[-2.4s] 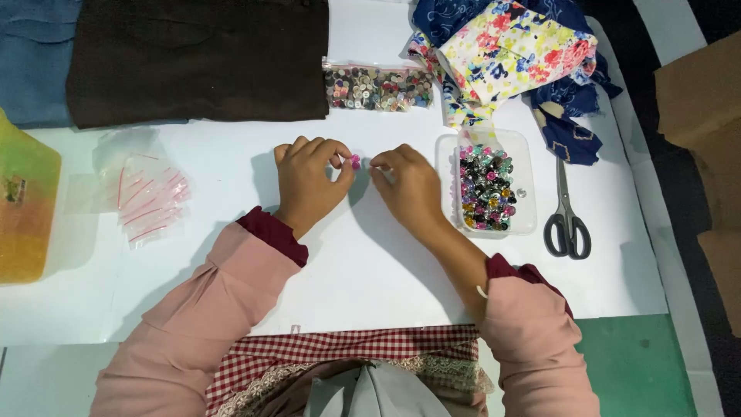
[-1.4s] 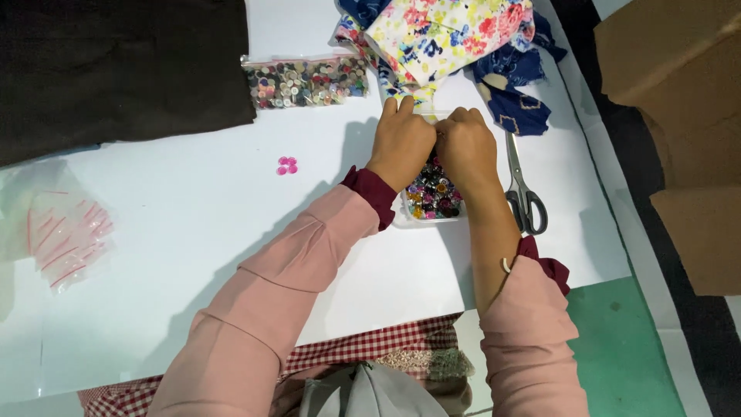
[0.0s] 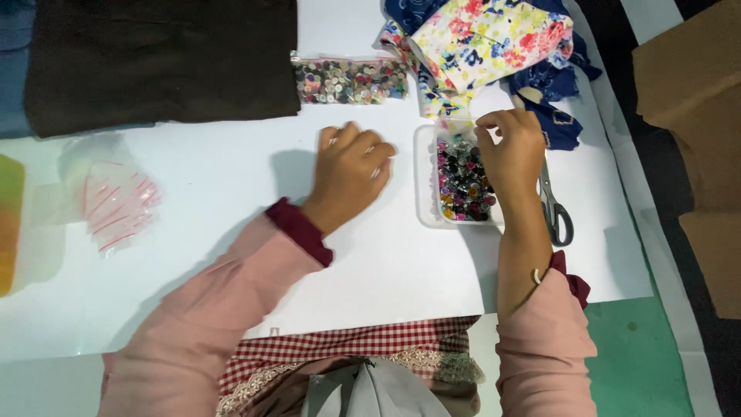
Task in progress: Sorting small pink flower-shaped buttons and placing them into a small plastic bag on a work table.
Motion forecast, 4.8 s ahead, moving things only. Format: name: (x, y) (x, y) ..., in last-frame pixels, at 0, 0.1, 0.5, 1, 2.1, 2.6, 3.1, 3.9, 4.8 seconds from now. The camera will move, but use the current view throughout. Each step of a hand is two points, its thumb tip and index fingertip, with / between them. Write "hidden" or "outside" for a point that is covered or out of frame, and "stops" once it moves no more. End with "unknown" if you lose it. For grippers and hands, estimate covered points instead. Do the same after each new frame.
pink flower button: (391, 158) (353, 159) (314, 172) stops
pink flower button: hidden (463, 125) (336, 166) (326, 171) stops
pink flower button: hidden hidden hidden hidden hidden hidden hidden (402, 163) (319, 180)
pink flower button: hidden hidden hidden hidden hidden hidden hidden (447, 145) (326, 178)
left hand: (384, 158)/(392, 157) (347, 163)/(355, 157) (311, 180)/(311, 157) (316, 179)/(315, 154) (334, 162)/(336, 149) (448, 163)/(453, 164) (442, 158)/(443, 174) (402, 166)/(406, 161) (313, 186)/(316, 173)
right hand: (482, 131)/(482, 125) (467, 127)/(466, 123) (341, 175)/(332, 159) (334, 175)/(327, 159) (429, 136)/(427, 118) (482, 162)/(476, 152) (476, 174)/(471, 160) (454, 152)/(454, 141) (335, 180)/(337, 172)

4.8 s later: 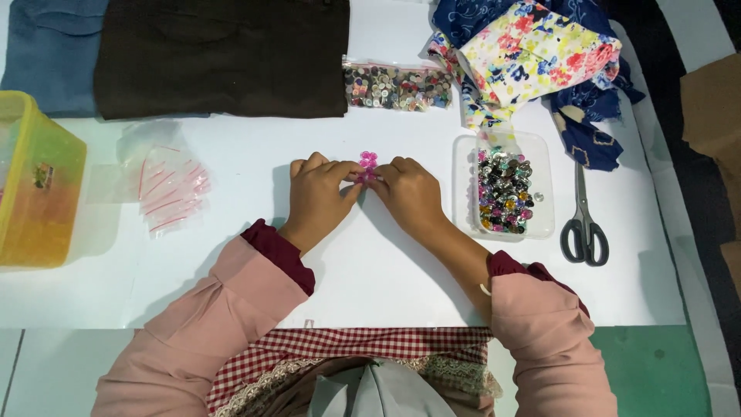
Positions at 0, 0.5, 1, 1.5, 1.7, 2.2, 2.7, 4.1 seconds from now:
small clear zip bag: hidden hidden hidden hidden hidden (141, 186) (261, 168) (335, 153)
left hand: (357, 185)/(361, 172) (350, 181)/(353, 167) (192, 189)/(181, 168) (143, 208)/(125, 183) (145, 204)/(132, 186) (111, 196)/(109, 196) (260, 180)/(250, 174) (358, 170)/(325, 151)
right hand: (378, 181)/(380, 173) (380, 177)/(381, 174) (271, 196)/(268, 193) (161, 184)/(134, 172) (166, 185)/(152, 181) (151, 176)/(141, 172) (277, 165)/(258, 142) (344, 152)/(334, 146)

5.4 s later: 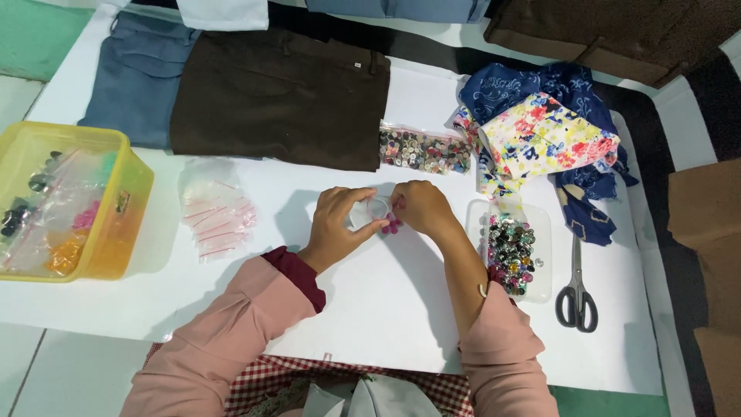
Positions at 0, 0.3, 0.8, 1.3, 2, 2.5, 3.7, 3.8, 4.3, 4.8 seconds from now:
pink flower button: (398, 203) (391, 189) hidden hidden hidden hidden hidden hidden hidden hidden
pink flower button: (402, 204) (394, 191) hidden hidden hidden hidden hidden hidden hidden hidden
pink flower button: (385, 214) (385, 214) (385, 214) (387, 214) (396, 194) hidden hidden hidden hidden hidden
pink flower button: (397, 222) (397, 222) (397, 222) (394, 219) (402, 196) hidden hidden hidden hidden hidden
pink flower button: (381, 224) (381, 224) (381, 224) (381, 224) (381, 224) (381, 224) (401, 199) (393, 194) hidden hidden
pink flower button: (387, 224) (387, 224) (387, 224) (387, 224) (387, 224) (387, 224) (406, 202) (402, 198) hidden hidden
left hand: (385, 219)/(376, 191) (383, 217)/(370, 187) (380, 219)/(368, 188) (379, 218)/(368, 187) (379, 220)/(368, 189) (379, 219)/(366, 189) (377, 217)/(366, 187) (378, 217)/(367, 188) (379, 218)/(366, 187) (373, 212)/(359, 182)
right hand: (401, 212)/(395, 205) (397, 196)/(393, 183) (391, 198)/(382, 183) (400, 221)/(383, 205) (401, 202)/(394, 190) (384, 202)/(377, 185) (401, 205)/(398, 197) (399, 203)/(393, 191) (380, 203)/(378, 191) (384, 242)/(381, 227)

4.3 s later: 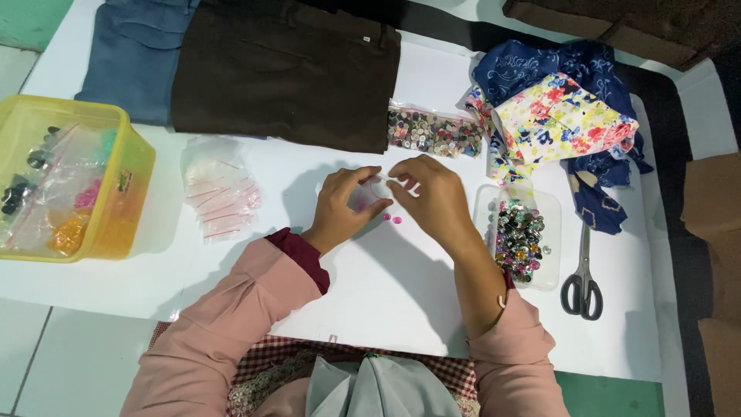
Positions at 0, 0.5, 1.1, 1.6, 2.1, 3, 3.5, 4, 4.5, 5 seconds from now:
small clear zip bag: (369, 193) (368, 189) (368, 190) (367, 192) (366, 207) (202, 226) (2, 179) (89, 195) (81, 179) (81, 179)
pink flower button: (387, 217) (387, 216) (400, 171) hidden hidden hidden hidden hidden hidden hidden
pink flower button: (397, 220) (394, 217) (404, 172) hidden hidden hidden hidden hidden hidden hidden
left hand: (391, 201)/(378, 168) (385, 194)/(372, 163) (385, 196)/(373, 165) (387, 199)/(374, 167) (369, 189)/(387, 183) (188, 221)/(201, 220) outside (76, 203)/(79, 201) (51, 196)/(43, 187) (400, 208)/(410, 203)
right hand: (394, 186)/(391, 173) (394, 225)/(391, 210) (402, 176)/(401, 165) (385, 179)/(382, 167) (384, 195)/(379, 187) (199, 210)/(204, 199) (40, 156)/(42, 158) (102, 173)/(105, 180) (122, 185)/(121, 179) (407, 216)/(408, 208)

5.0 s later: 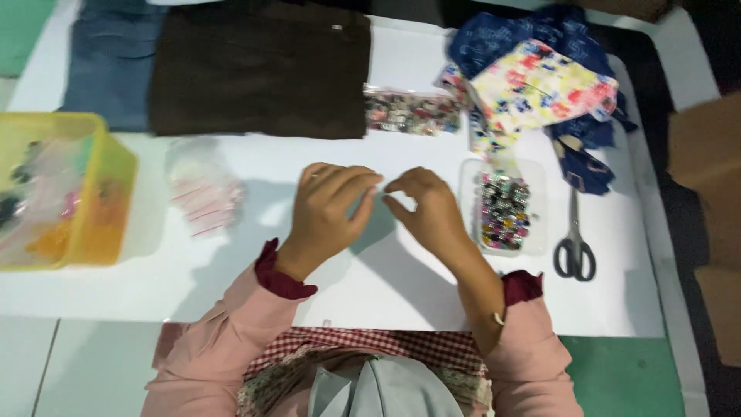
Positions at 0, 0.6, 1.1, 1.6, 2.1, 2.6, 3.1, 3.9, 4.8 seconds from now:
pink flower button: hidden hidden hidden hidden hidden hidden hidden (397, 186) (371, 182)
pink flower button: hidden hidden hidden hidden hidden hidden hidden (416, 190) (379, 179)
left hand: (373, 187)/(381, 180) (487, 214)/(488, 211) (481, 209)/(481, 213) (481, 207)/(490, 204) (480, 211)/(487, 210) (480, 225)/(492, 214) (484, 221)/(487, 221) (393, 189)/(399, 183) (383, 185)/(390, 166)
right hand: (386, 197)/(386, 188) (513, 218)/(510, 207) (505, 221)/(504, 208) (502, 232)/(501, 223) (502, 227)/(502, 219) (501, 229)/(504, 220) (499, 228)/(502, 220) (419, 194)/(419, 189) (413, 190)/(412, 176)

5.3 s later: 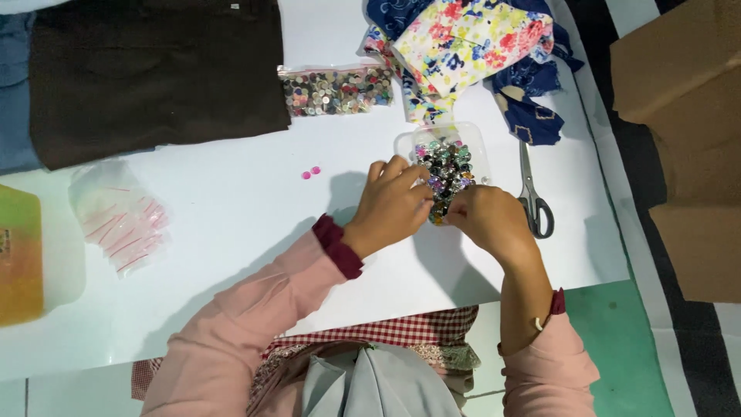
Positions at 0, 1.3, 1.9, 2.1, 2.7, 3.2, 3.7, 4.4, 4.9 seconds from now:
pink flower button: hidden (329, 183) (308, 184) (306, 183) (307, 181) (308, 180) (308, 180) (308, 180) hidden
pink flower button: hidden (356, 175) (315, 180) (319, 177) (319, 177) (319, 177) (319, 177) (319, 177) hidden
pink flower button: hidden hidden hidden hidden hidden hidden hidden (449, 174) (397, 172)
left hand: (429, 202)/(427, 199) (327, 181)/(321, 182) (308, 190)/(301, 185) (304, 185)/(299, 183) (350, 192)/(345, 182) (426, 172)/(421, 178) (421, 171)/(420, 177) (431, 161)/(429, 160) (369, 184)/(375, 178)
right hand: (450, 220)/(452, 216) (361, 180)/(357, 171) (325, 182)/(321, 175) (328, 180)/(324, 175) (380, 171)/(375, 165) (444, 188)/(440, 181) (443, 192)/(443, 181) (450, 179)/(456, 173) (395, 177)/(399, 169)

